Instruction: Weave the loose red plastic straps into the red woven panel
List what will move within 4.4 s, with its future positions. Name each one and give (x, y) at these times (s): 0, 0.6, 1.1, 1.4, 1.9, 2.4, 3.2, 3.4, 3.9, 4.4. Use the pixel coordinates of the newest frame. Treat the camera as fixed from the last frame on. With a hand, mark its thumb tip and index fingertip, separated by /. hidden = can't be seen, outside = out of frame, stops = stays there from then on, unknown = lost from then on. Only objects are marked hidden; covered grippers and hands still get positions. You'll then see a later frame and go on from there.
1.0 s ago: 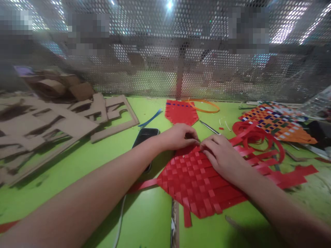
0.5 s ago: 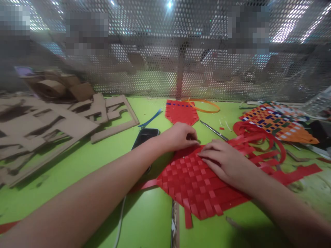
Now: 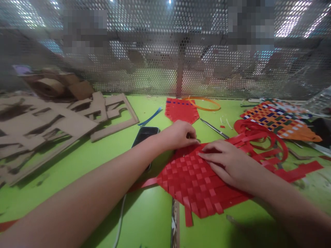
left hand: (198, 143)/(194, 143) (199, 147)/(195, 144) (196, 144)/(196, 146) (194, 145)/(196, 147) (193, 145)/(196, 148) (194, 145)/(196, 150) (195, 145)/(196, 145) (196, 146)/(196, 145) (195, 144)/(196, 145) (194, 145)/(194, 147)
right hand: (210, 160)/(198, 157) (210, 160)/(200, 159) (207, 155)/(202, 158) (207, 156)/(203, 158) (208, 156)/(200, 157) (207, 157)/(200, 156) (205, 156)/(200, 158) (206, 156)/(200, 156) (208, 161)/(198, 157) (203, 173)/(199, 156)

